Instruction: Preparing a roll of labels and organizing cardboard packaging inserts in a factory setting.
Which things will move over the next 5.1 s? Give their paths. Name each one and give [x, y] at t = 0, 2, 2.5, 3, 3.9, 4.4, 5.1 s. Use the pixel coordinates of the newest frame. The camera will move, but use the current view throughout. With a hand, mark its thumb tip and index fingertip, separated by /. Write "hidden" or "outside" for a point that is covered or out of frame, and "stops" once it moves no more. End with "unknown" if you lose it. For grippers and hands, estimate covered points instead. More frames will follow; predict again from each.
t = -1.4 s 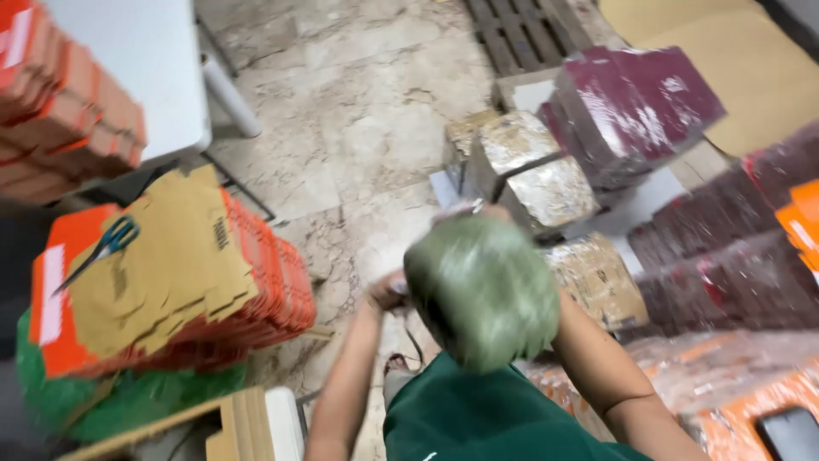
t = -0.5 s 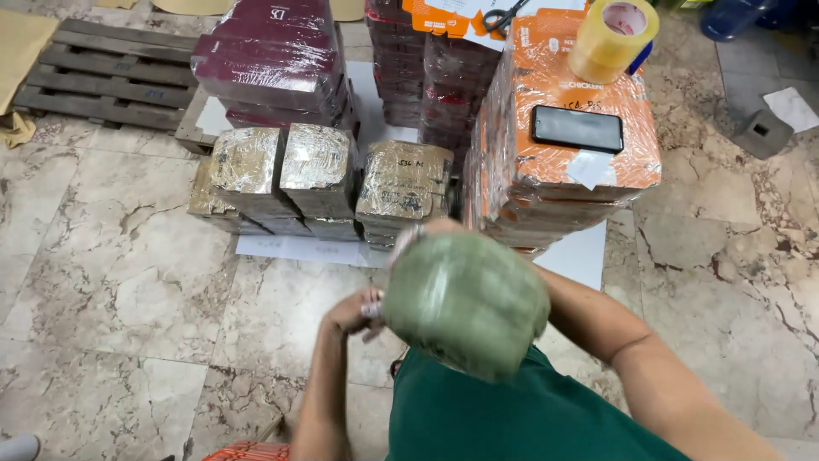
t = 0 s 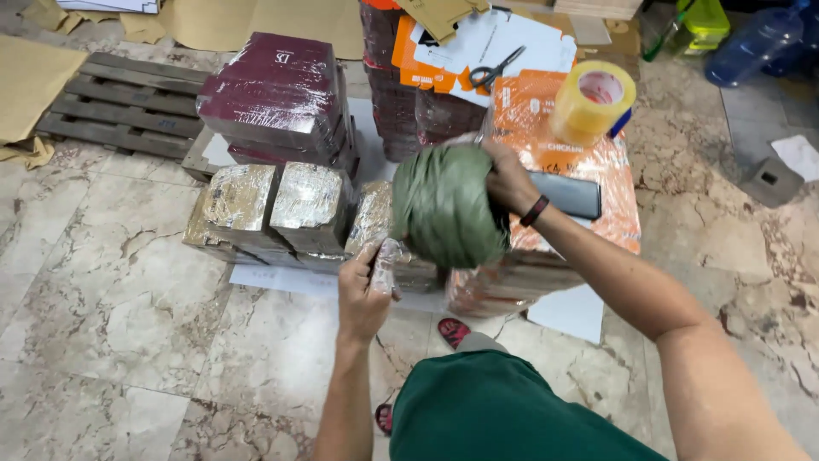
green plastic twine strip: hidden outside outside outside outside outside [383, 392]
left hand: [391, 257]/[399, 248] [460, 412]/[445, 403] outside outside outside outside outside

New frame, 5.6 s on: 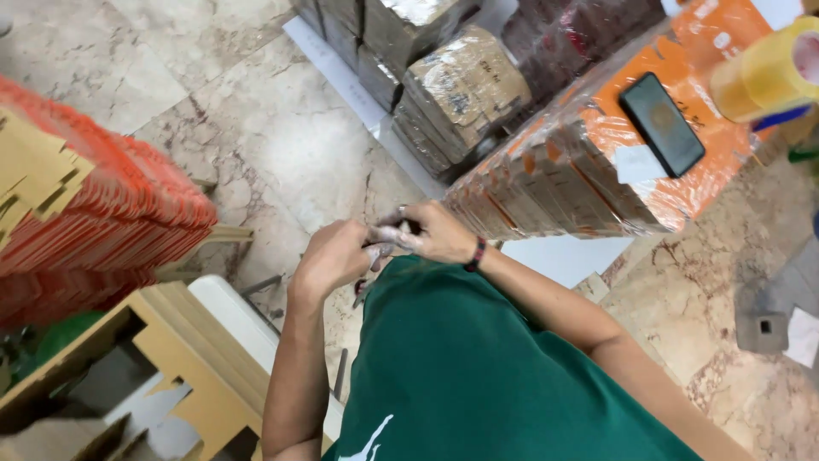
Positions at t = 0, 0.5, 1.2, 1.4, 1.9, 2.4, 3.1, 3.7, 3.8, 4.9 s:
green plastic twine strip: [381, 230] [398, 205] [314, 204] [306, 186] [323, 147] [283, 189] [235, 231] [241, 202] [240, 197] [269, 195]
left hand: [372, 259]/[372, 262] [347, 223]/[334, 174] [324, 221]/[305, 200] [315, 213]/[288, 187] [337, 168]/[299, 143] [300, 208]/[246, 182] [255, 260]/[197, 243] [262, 227]/[197, 207] [262, 224]/[196, 204] [251, 213]/[196, 191]
right hand: [383, 240]/[381, 232] [413, 210]/[417, 218] [327, 222]/[326, 207] [323, 211]/[318, 194] [338, 162]/[335, 154] [305, 194]/[302, 184] [269, 240]/[263, 228] [270, 214]/[265, 205] [272, 208]/[263, 200] [275, 171]/[269, 168]

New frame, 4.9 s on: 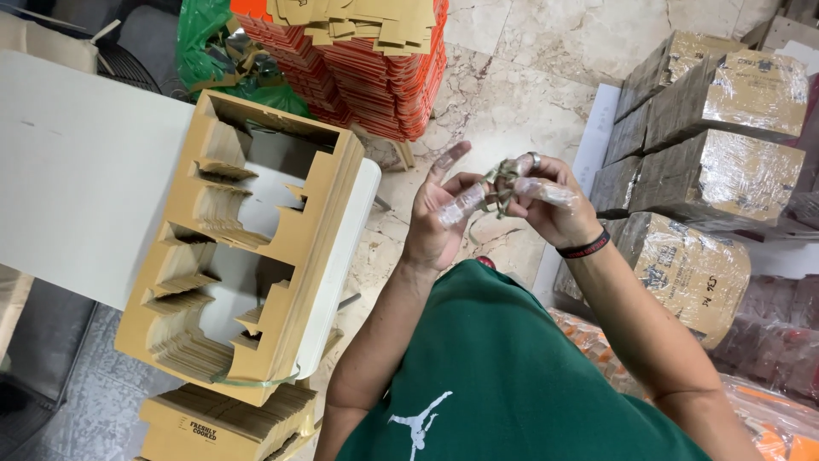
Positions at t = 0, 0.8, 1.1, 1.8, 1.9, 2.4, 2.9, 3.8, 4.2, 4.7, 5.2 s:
green plastic twine strip: [496, 195] [509, 168] [572, 140] [458, 152] [447, 153] [400, 157] [359, 149] hidden hidden [373, 153] [378, 156]
green plastic twine strip: hidden hidden [321, 222] [199, 153] [204, 145] [247, 154] stops
left hand: [477, 192]/[466, 142] [316, 180]/[303, 157] [259, 195]/[239, 173] [165, 129]/[142, 121] [166, 120]/[149, 117] [283, 161]/[286, 152] [352, 179]/[352, 189] [331, 163]/[328, 176] [327, 148]/[324, 163] [335, 174]/[336, 171] [267, 112]/[278, 114]
right hand: [515, 185]/[515, 179] [662, 92]/[661, 95] [753, 56]/[755, 73] [688, 106]/[695, 124] [641, 108]/[654, 125] [402, 159]/[405, 162] [361, 154]/[365, 154] [380, 167]/[381, 173] [370, 163]/[373, 168] [375, 156]/[371, 153] [377, 157]/[375, 159]

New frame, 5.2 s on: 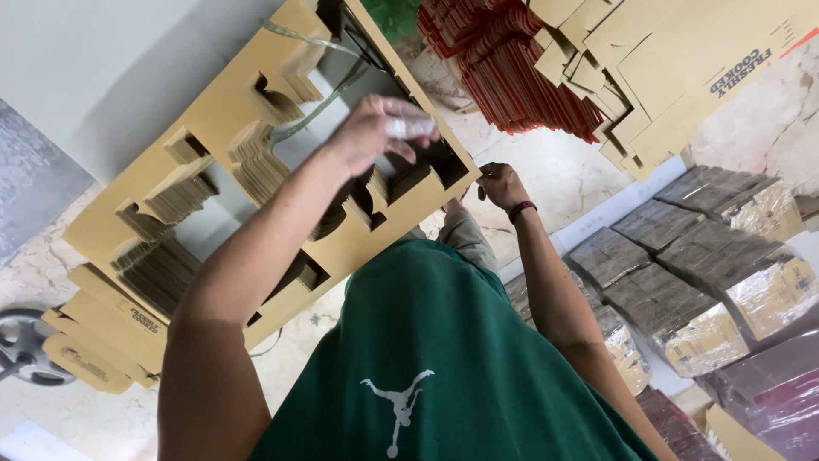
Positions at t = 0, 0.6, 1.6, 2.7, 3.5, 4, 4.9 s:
green plastic twine strip: [481, 178] [483, 203] [471, 187] hidden [471, 172] [468, 174] [457, 185]
left hand: [427, 120]/[434, 121] [495, 223]/[497, 218] [465, 219]/[472, 204] [469, 237]/[449, 217] [438, 192]/[462, 194] [458, 165]/[471, 167] [445, 196]/[446, 185]
right hand: [481, 182]/[475, 174] [515, 234]/[508, 232] [474, 184]/[475, 179] [485, 150]/[467, 142] [473, 180]/[469, 188] [469, 189]/[478, 183] [464, 186]/[462, 189]

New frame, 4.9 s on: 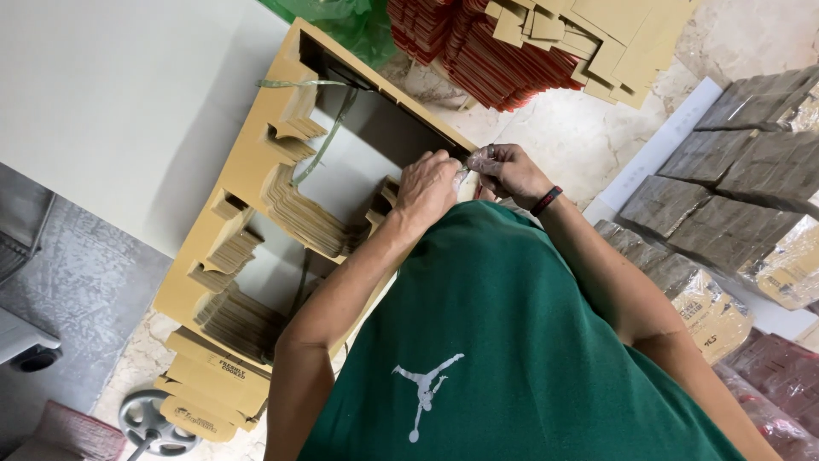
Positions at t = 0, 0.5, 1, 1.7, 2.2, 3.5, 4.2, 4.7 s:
left hand: [458, 181]/[457, 170] [473, 158]/[479, 173] [456, 151]/[457, 166] [444, 175]/[445, 188] [454, 183]/[448, 190] [440, 133]/[459, 130] [442, 130]/[465, 132] [465, 196]/[466, 203]
right hand: [471, 164]/[470, 167] [477, 165]/[477, 172] [492, 164]/[496, 160] [489, 171]/[483, 178] [490, 162]/[493, 169] [470, 174]/[462, 186] [477, 186]/[474, 185] [468, 172]/[463, 171]

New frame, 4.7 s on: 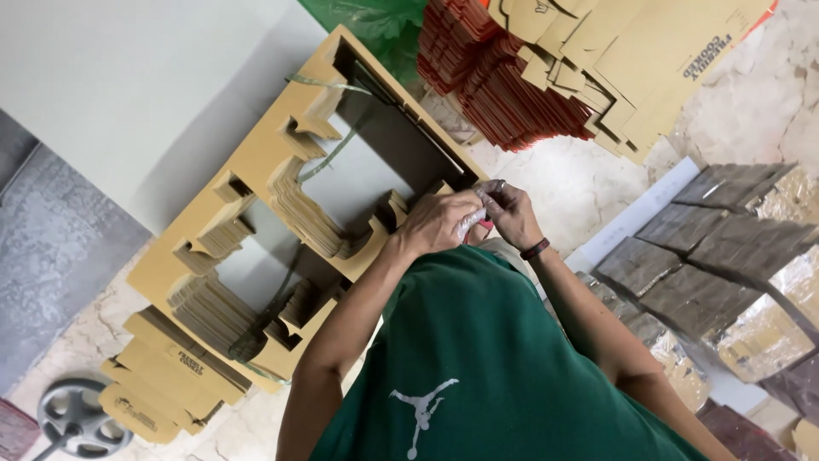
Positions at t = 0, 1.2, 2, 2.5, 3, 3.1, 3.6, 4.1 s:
green plastic twine strip: [479, 195] [487, 184] [493, 191] [493, 192] [495, 196] [495, 197] [530, 207] [530, 207]
left hand: [477, 213]/[475, 221] [471, 195]/[475, 190] [477, 198]/[478, 184] [452, 184]/[447, 170] [436, 177]/[442, 160] [436, 176]/[442, 161] [428, 168]/[409, 134] [518, 237]/[517, 209]
right hand: [480, 193]/[475, 190] [485, 190]/[484, 184] [483, 192]/[480, 192] [493, 193]/[488, 194] [494, 206]/[494, 202] [496, 206]/[496, 204] [540, 208]/[540, 200] outside

